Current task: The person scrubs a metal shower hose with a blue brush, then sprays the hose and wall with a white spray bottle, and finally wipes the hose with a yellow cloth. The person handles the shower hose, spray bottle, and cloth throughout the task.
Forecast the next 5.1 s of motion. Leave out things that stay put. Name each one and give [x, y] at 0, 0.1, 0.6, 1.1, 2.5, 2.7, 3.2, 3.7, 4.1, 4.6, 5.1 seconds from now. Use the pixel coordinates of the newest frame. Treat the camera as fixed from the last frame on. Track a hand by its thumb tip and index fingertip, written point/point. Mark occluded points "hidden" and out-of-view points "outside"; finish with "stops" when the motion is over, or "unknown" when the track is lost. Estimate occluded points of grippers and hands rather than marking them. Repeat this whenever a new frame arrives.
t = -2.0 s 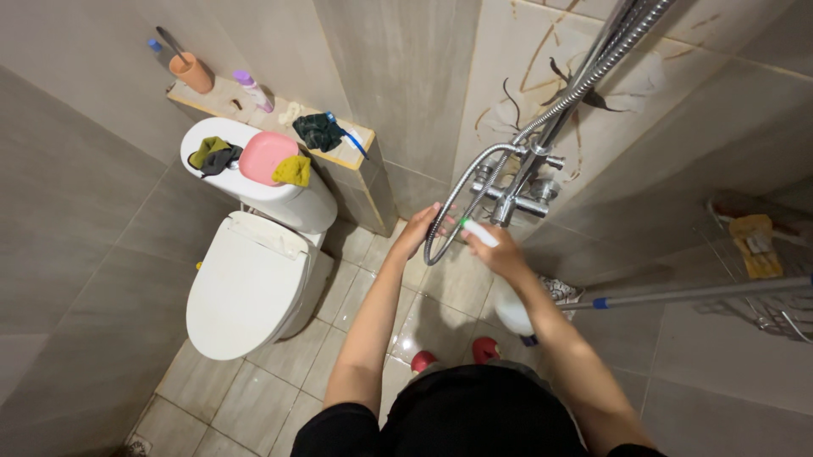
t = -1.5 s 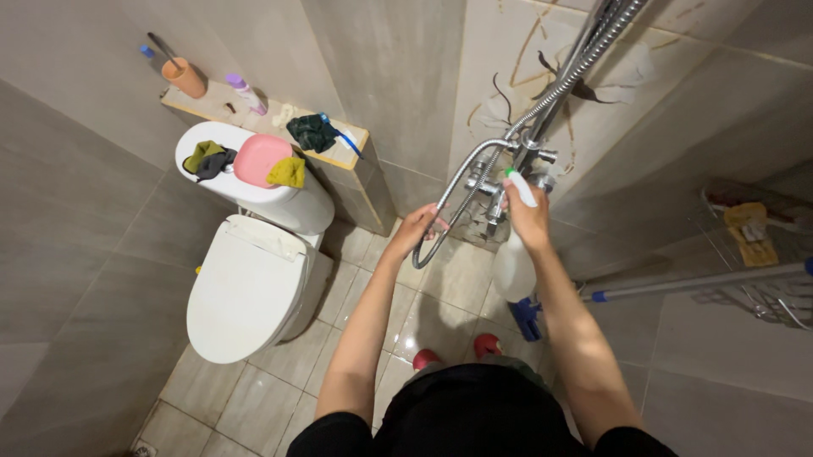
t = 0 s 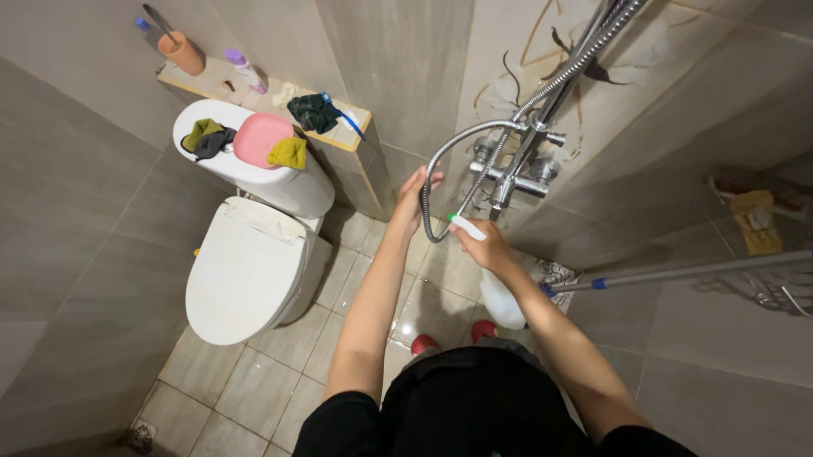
metal shower hose: [489, 165] [489, 161] [484, 158] [484, 159] [477, 163] [475, 165] [476, 171] [471, 164] [471, 163] [469, 160] [464, 166]
white spray bottle with green nozzle: [492, 279] [491, 279] [488, 285] [485, 272] [505, 255] [486, 267] [469, 284] stops
left hand: [422, 168]/[436, 163] [424, 168]/[438, 163] [427, 165]/[418, 133] [415, 161]/[419, 145] [392, 220]/[393, 219] [384, 207]/[387, 208] [379, 184]/[391, 186] [372, 167]/[387, 161] [383, 194]/[373, 151] [361, 188]/[340, 136] [367, 205]/[379, 162]
right hand: [451, 227]/[455, 237] [451, 229]/[451, 231] [445, 238]/[446, 239] [452, 223]/[451, 228] [480, 196]/[476, 199] [452, 211]/[449, 216] [419, 236]/[419, 234] [430, 236]/[437, 244] [434, 235]/[435, 239] [430, 231]/[433, 236] [427, 236]/[429, 240]

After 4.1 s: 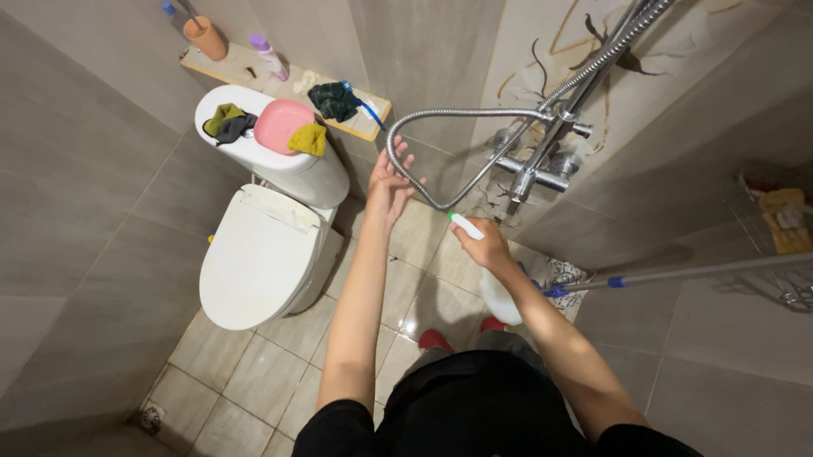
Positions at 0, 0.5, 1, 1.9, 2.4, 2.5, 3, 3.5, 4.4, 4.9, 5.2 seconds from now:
metal shower hose: [498, 155] [498, 151] [494, 155] [506, 162] [498, 159] [498, 159] [489, 155] [492, 152] [543, 122] [598, 88] [598, 88]
white spray bottle with green nozzle: [493, 278] [492, 273] [490, 274] [508, 273] [508, 280] [506, 280] [510, 271] [524, 258] [596, 223] [615, 188] [598, 195]
left hand: [405, 184]/[397, 141] [385, 177]/[366, 124] [390, 195]/[404, 151] [401, 189]/[396, 194] [394, 186]/[402, 182] [392, 180]/[397, 171] [375, 164]/[379, 151] [375, 172]/[381, 156] [443, 178]/[439, 171] [600, 246]/[598, 183] [600, 244]/[584, 192]
right hand: [454, 228]/[455, 232] [451, 224]/[453, 229] [447, 228]/[449, 232] [469, 228]/[465, 229] [464, 235]/[465, 238] [463, 234]/[466, 239] [478, 218]/[480, 227] [507, 193]/[505, 203] [578, 166]/[571, 156] [644, 145]/[647, 113] [603, 156]/[610, 122]

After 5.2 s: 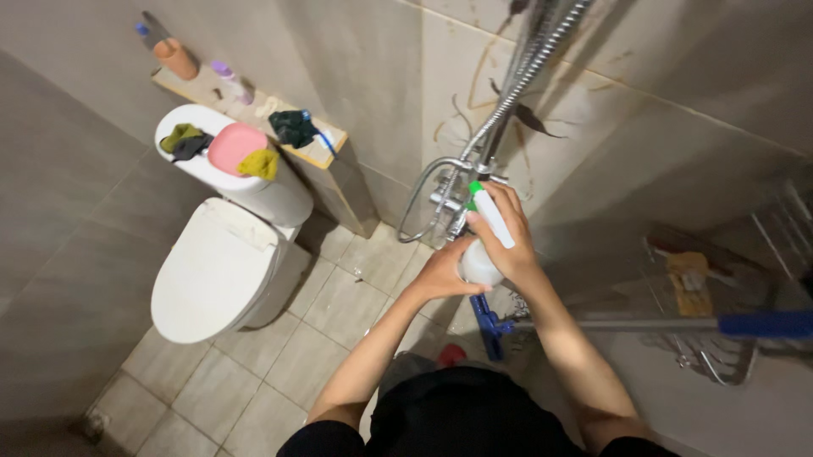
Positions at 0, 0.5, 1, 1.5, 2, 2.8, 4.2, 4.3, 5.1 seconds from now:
metal shower hose: [467, 150] [467, 150] [467, 150] [467, 150] [467, 150] [467, 150] [501, 88] [511, 84] [545, 45]
white spray bottle with green nozzle: [484, 246] [259, 177] [78, 91] [54, 34] [64, 28] [233, 52] stops
yellow sponge cloth: [259, 164] [259, 164] [259, 164] [259, 164] [259, 164] [246, 150] [531, 168] [545, 170] [592, 105]
olive and dark gray cloth: [185, 141] [185, 141] [185, 141] [169, 131] [127, 103] [220, 100] stops
left hand: [486, 293]/[480, 240] [360, 234]/[328, 191] [265, 181]/[234, 150] [227, 158]/[219, 142] [218, 158]/[207, 143] [245, 157]/[237, 145] [478, 134]/[487, 125] [491, 116]/[499, 102] [523, 69]/[529, 52]
right hand: [471, 216]/[479, 185] [346, 196]/[348, 171] [236, 140]/[245, 129] [212, 99]/[222, 90] [212, 107]/[215, 88] [280, 166]/[283, 156] [540, 181]/[531, 171] [557, 181]/[552, 171] [606, 117]/[599, 99]

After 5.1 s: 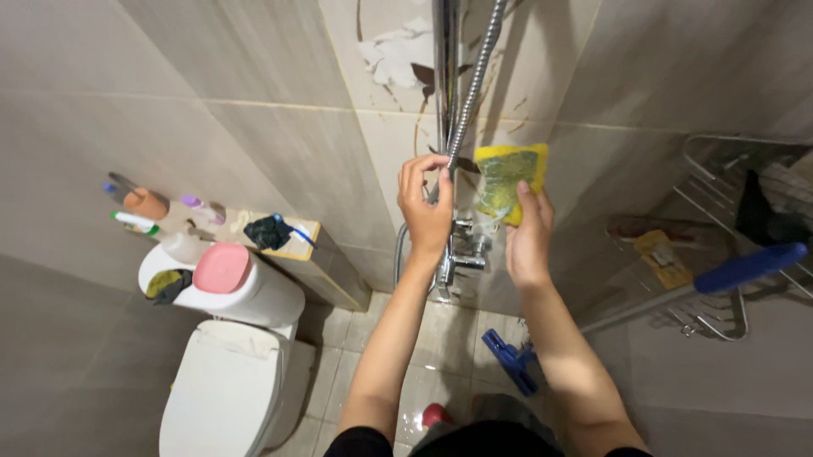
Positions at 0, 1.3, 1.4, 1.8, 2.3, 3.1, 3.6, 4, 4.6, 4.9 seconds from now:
metal shower hose: [453, 152] [487, 43] [495, 42] [483, 45] [492, 57] [479, 104] [485, 100] [486, 110] [471, 124] [469, 120]
yellow sponge cloth: [509, 182] outside outside outside outside outside outside outside [505, 25] [500, 16]
left hand: [445, 170]/[444, 158] [496, 71]/[490, 41] [504, 68]/[500, 40] [492, 73]/[485, 46] [498, 76]/[493, 48] [487, 123]/[480, 90] [491, 127]/[482, 95] [492, 131]/[482, 99] [477, 149]/[468, 128] [477, 151]/[467, 131]
right hand: [525, 183]/[515, 170] outside outside outside outside outside outside outside [522, 6]/outside [522, 17]/[504, 0]

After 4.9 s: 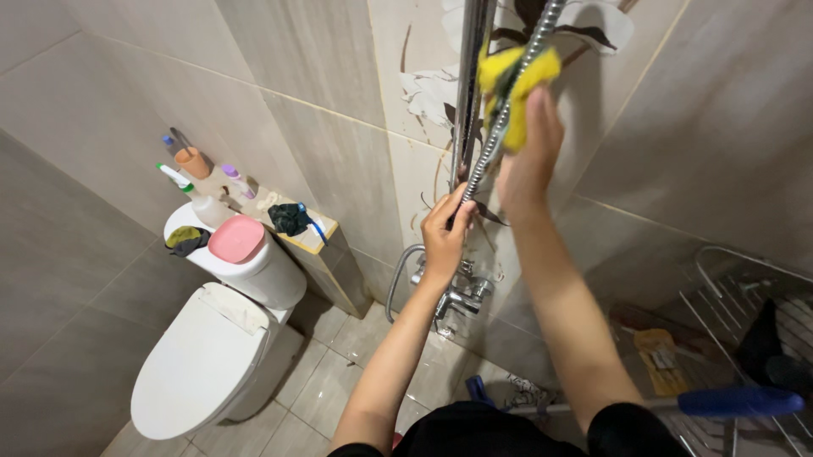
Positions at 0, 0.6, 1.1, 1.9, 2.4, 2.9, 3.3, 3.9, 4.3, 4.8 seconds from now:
metal shower hose: [478, 173] [474, 190] [471, 190] [473, 209] [452, 223] [427, 222] [418, 249] [462, 256] stops
yellow sponge cloth: [517, 86] [501, 131] [512, 110] [502, 144] [482, 198] [476, 198] [483, 204] [477, 211] [486, 184] [472, 241]
left hand: [472, 204]/[467, 183] [470, 214]/[465, 194] [462, 218]/[467, 204] [466, 232]/[470, 216] [443, 238]/[439, 225] [391, 246]/[389, 235] [347, 298]/[343, 286] [455, 287]/[461, 280] [463, 274]/[457, 263] [444, 261]/[440, 241]
right hand: [529, 94]/[519, 75] [502, 128]/[504, 105] [523, 93]/[506, 78] [505, 140]/[509, 113] [485, 196]/[487, 172] [480, 195]/[480, 175] [487, 202]/[488, 181] [479, 208]/[477, 187] [489, 185]/[497, 156] [479, 234]/[482, 226]

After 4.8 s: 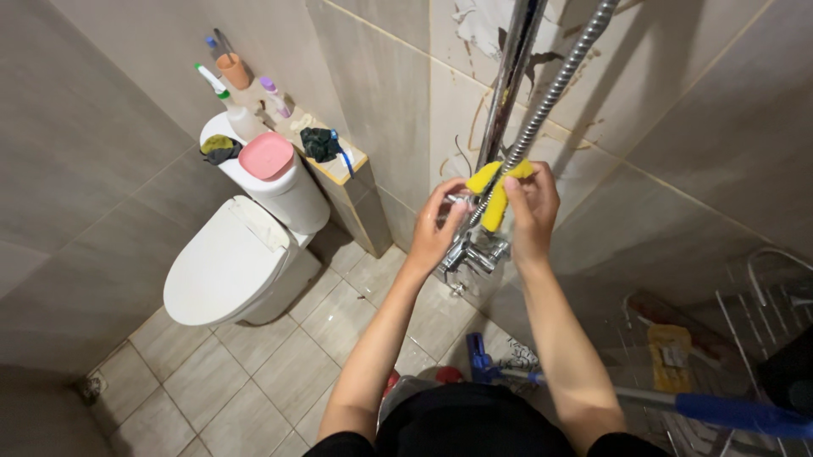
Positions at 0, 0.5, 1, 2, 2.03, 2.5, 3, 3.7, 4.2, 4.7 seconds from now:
metal shower hose: [488, 197] [505, 193] [529, 187] [536, 185] [534, 185] [518, 226] [495, 236] [425, 218] [469, 192] [488, 190]
yellow sponge cloth: [498, 187] [501, 214] [519, 212] [534, 211] [534, 211] [542, 195] [522, 206] [455, 181] [455, 213] [467, 214]
left hand: [464, 204]/[464, 182] [488, 217]/[490, 191] [523, 205]/[518, 187] [532, 201]/[544, 199] [531, 202]/[542, 201] [545, 173]/[570, 171] [521, 192]/[535, 162] [447, 172]/[465, 162] [456, 203]/[474, 187] [473, 219]/[467, 202]
right hand: [508, 180]/[514, 172] [520, 197]/[503, 192] [491, 244]/[479, 238] [499, 256]/[490, 251] [499, 256]/[489, 251] [495, 259]/[485, 254] [479, 255]/[471, 249] [409, 246]/[401, 244] [438, 236]/[435, 230] [456, 240]/[452, 237]

